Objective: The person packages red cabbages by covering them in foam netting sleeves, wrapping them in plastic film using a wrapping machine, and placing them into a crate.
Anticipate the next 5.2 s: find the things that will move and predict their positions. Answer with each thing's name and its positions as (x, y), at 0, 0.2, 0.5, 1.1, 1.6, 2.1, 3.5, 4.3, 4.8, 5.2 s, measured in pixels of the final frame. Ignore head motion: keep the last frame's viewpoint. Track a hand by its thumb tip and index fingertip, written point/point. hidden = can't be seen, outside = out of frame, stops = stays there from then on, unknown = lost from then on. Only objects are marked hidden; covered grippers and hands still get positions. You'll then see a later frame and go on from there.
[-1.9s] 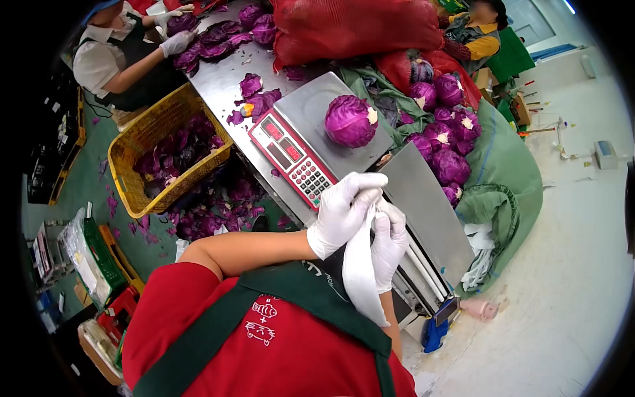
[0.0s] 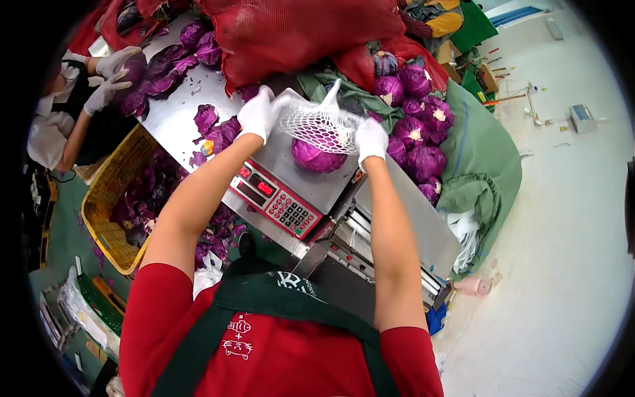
red cabbage: (319, 147) (311, 153) (289, 206) (281, 238) (379, 283) (456, 290) (423, 237) (429, 238) (391, 309) (370, 312)
white foam net sleeve: (317, 123) (312, 142) (292, 204) (286, 229) (372, 261) (447, 281) (422, 238) (428, 239) (390, 308) (370, 311)
clear plastic film sheet: hidden hidden hidden hidden hidden hidden (403, 275) (433, 248) (398, 298) (382, 312)
left hand: (285, 104)/(272, 105) (286, 129)/(285, 127) (265, 156)/(297, 169) (262, 187)/(289, 183) (350, 270)/(380, 254) (477, 280)/(473, 263) (359, 238)/(387, 236) (428, 252)/(450, 214) (404, 285)/(394, 302) (356, 326)/(352, 315)
right hand: (357, 126)/(360, 131) (338, 137)/(332, 135) (337, 182)/(326, 178) (352, 238)/(321, 207) (397, 278)/(379, 259) (476, 286)/(472, 266) (438, 292)/(438, 284) (438, 250)/(453, 231) (426, 321)/(404, 299) (404, 327)/(382, 321)

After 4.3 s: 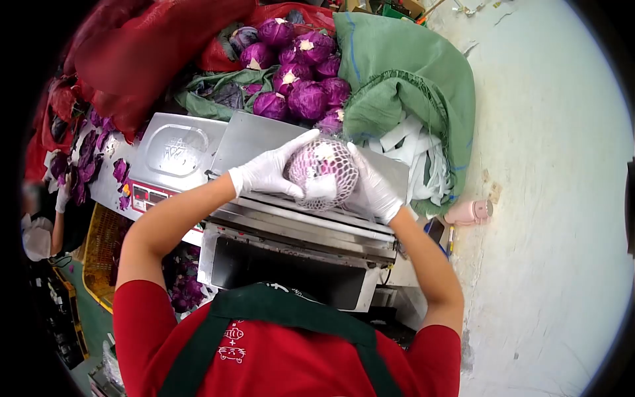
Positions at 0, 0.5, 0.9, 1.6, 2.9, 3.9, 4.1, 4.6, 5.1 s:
red cabbage: (321, 173) (311, 279) (297, 289) (302, 309) (359, 383) (367, 368) (354, 354) (358, 361) hidden
white foam net sleeve: (321, 174) (311, 278) (297, 288) (302, 308) (360, 383) (367, 368) (353, 353) (358, 361) hidden
clear plastic film sheet: (321, 181) (297, 262) (298, 287) (299, 309) (369, 390) (373, 372) (358, 358) (362, 364) hidden
left hand: (303, 188)/(315, 128) (290, 243)/(310, 269) (256, 309)/(255, 297) (260, 302)/(262, 306) (365, 350)/(366, 347) (357, 370)/(356, 367) (360, 376)/(362, 372) (349, 364)/(351, 360) (295, 295)/(302, 281)
right hand: (344, 182)/(347, 148) (341, 287)/(323, 262) (344, 299)/(322, 297) (335, 311)/(328, 316) (379, 394)/(381, 384) (372, 382)/(377, 373) (359, 372)/(358, 364) (367, 371)/(366, 364) (382, 305)/(384, 296)

